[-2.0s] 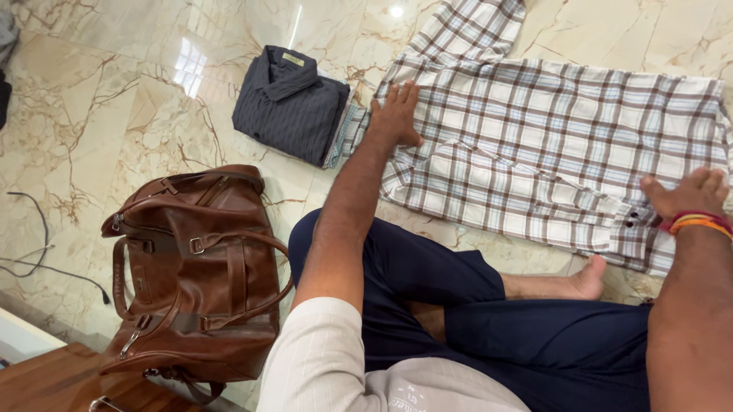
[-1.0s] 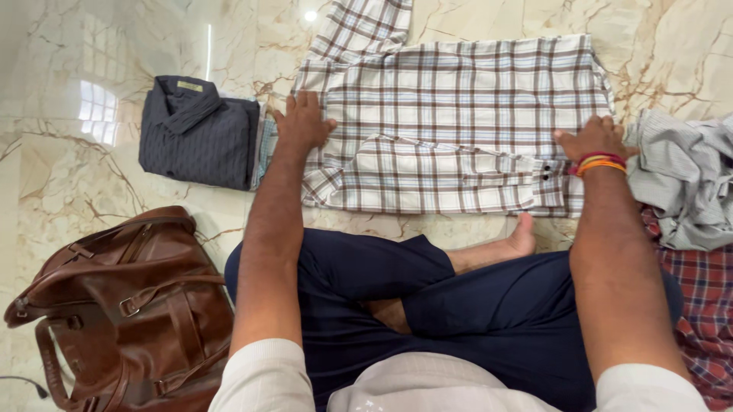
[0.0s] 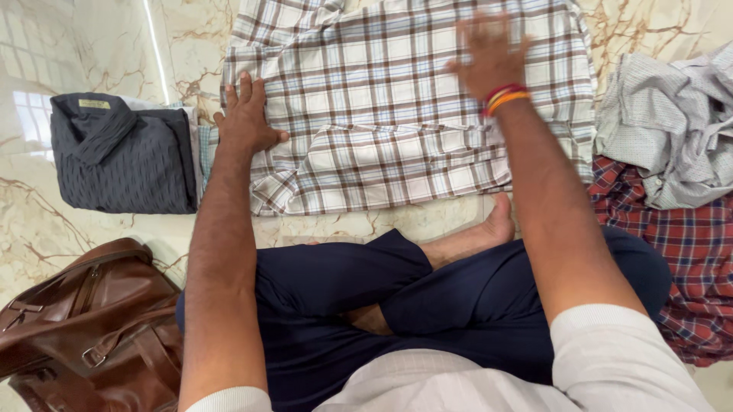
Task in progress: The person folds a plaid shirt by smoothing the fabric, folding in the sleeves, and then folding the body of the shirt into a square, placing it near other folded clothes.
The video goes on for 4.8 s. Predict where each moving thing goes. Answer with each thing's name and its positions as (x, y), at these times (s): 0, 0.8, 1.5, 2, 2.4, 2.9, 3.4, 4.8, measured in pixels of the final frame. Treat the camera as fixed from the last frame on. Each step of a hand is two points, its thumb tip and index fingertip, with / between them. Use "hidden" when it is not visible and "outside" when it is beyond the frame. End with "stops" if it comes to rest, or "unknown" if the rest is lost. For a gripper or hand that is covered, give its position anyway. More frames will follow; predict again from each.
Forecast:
white and brown plaid shirt: (412, 103) (412, 103) (404, 93) (401, 88) (402, 81) stops
left hand: (287, 139)/(258, 78) (316, 150)/(292, 105) (354, 198)/(350, 162) (351, 194)/(343, 166) (380, 223)/(368, 199) (484, 352)/(479, 315) (480, 340)/(476, 303) (303, 111)/(299, 89)
right hand: (447, 66)/(462, 22) (525, 123)/(542, 124) (506, 123)/(517, 127) (518, 124)/(537, 125) (495, 123)/(509, 116) (457, 153)/(465, 142) (438, 180)/(442, 155) (515, 55)/(527, 40)

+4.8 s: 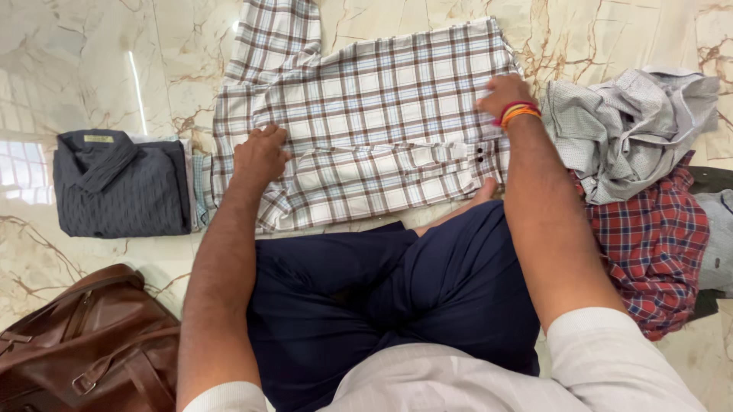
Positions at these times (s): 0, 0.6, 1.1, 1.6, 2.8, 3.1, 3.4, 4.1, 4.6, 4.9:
white and brown plaid shirt: (369, 128) (369, 128) (378, 118) (365, 120) (396, 148) (384, 154) (385, 157) (384, 140) (388, 132) (387, 133)
left hand: (288, 156)/(284, 136) (219, 77)/(208, 61) (227, 47)/(194, 21) (209, 67)/(206, 63) (284, 118)/(273, 107) (282, 88)/(267, 74) (294, 77)/(280, 66) (299, 124)/(294, 119) (334, 140)/(321, 124) (316, 118)/(309, 107)
right hand: (477, 106)/(486, 93) (479, 41)/(491, 15) unknown

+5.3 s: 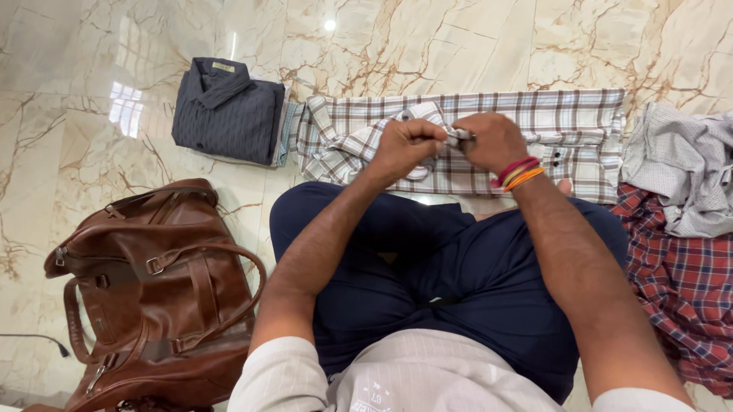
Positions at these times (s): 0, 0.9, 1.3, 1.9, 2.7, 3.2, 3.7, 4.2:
white and brown plaid shirt: (452, 147) (439, 158) (446, 149) (453, 146) (447, 148) (439, 149) (444, 147) (446, 146)
left hand: (437, 144)/(441, 136) (374, 98)/(375, 85) (375, 83)/(383, 84) (379, 91)/(383, 108) (357, 129)/(358, 115) (351, 119)/(350, 109) (379, 125)/(358, 134) (369, 120)/(361, 126)
right hand: (458, 137)/(457, 126) (608, 39)/(564, 38) (620, 56)/(591, 37) unknown

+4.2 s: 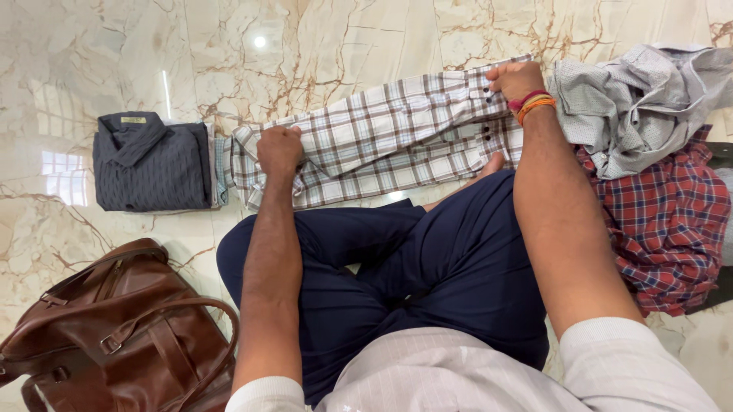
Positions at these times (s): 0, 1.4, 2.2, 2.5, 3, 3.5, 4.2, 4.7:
white and brown plaid shirt: (384, 137) (385, 140) (389, 135) (390, 139) (392, 146) (395, 151) (393, 128) (414, 117)
left hand: (299, 130)/(292, 138) (289, 139)/(279, 123) (317, 144)/(284, 126) (303, 141)/(282, 131) (244, 152)/(232, 144) (237, 156)/(228, 154) (224, 128)/(214, 125) (237, 131)/(227, 135)
right hand: (492, 87)/(488, 77) (491, 97)/(482, 90) (486, 101)/(483, 98) (485, 103)/(485, 101) (518, 91)/(537, 90) (519, 105)/(544, 104) (536, 85)/(551, 81) (523, 97)/(541, 93)

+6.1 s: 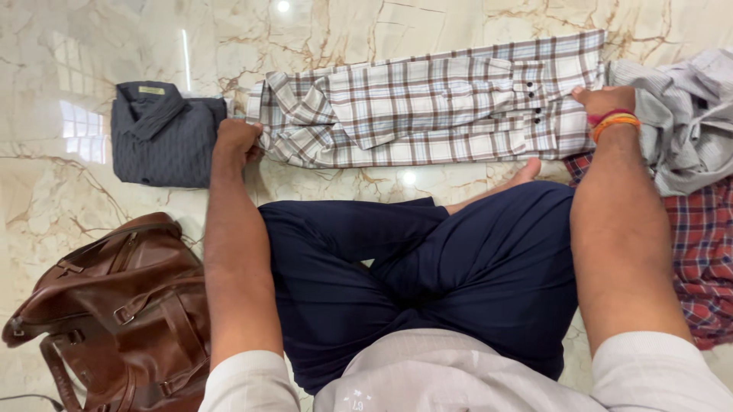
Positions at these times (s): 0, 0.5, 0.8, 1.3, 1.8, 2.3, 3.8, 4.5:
left hand: (261, 126)/(257, 135) (254, 146)/(252, 150) (262, 133)/(252, 131) (290, 115)/(271, 108) (288, 120)/(285, 114) (290, 121)/(290, 118) (290, 122)/(292, 119) (290, 127)/(289, 120)
right hand: (573, 87)/(592, 94) (562, 106)/(581, 115) (570, 94)/(588, 104) (592, 79)/(599, 86) (584, 95)/(585, 85) (579, 95)/(592, 91) (599, 97)/(606, 93) (582, 87)/(588, 90)

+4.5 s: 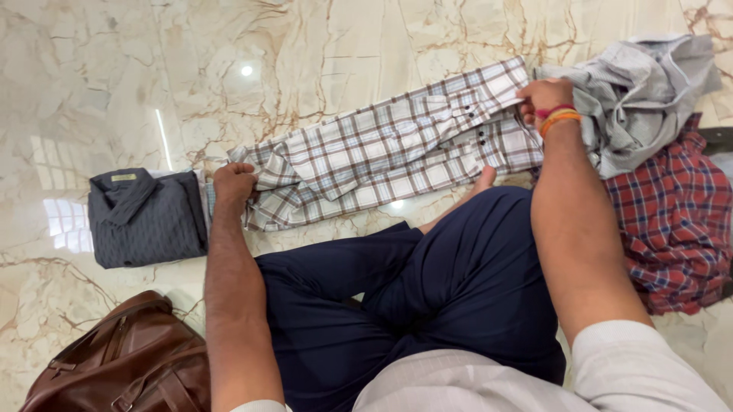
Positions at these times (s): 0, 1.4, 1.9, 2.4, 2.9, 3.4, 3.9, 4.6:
white and brown plaid shirt: (389, 149) (372, 138) (372, 138) (372, 138) (372, 138) (371, 127) (367, 123) (367, 133)
left hand: (255, 176)/(253, 169) (325, 161)/(299, 134) (312, 142)/(269, 127) (276, 142)/(241, 129) (328, 175)/(317, 149) (354, 202)/(344, 179) (353, 201)/(342, 185) (351, 189)/(340, 167)
right hand: (518, 92)/(524, 94) (380, 150)/(376, 109) (461, 103)/(488, 66) (460, 110)/(485, 61) (435, 109)/(443, 87) (498, 103)/(526, 100) (485, 98)/(512, 93) (481, 103)/(508, 98)

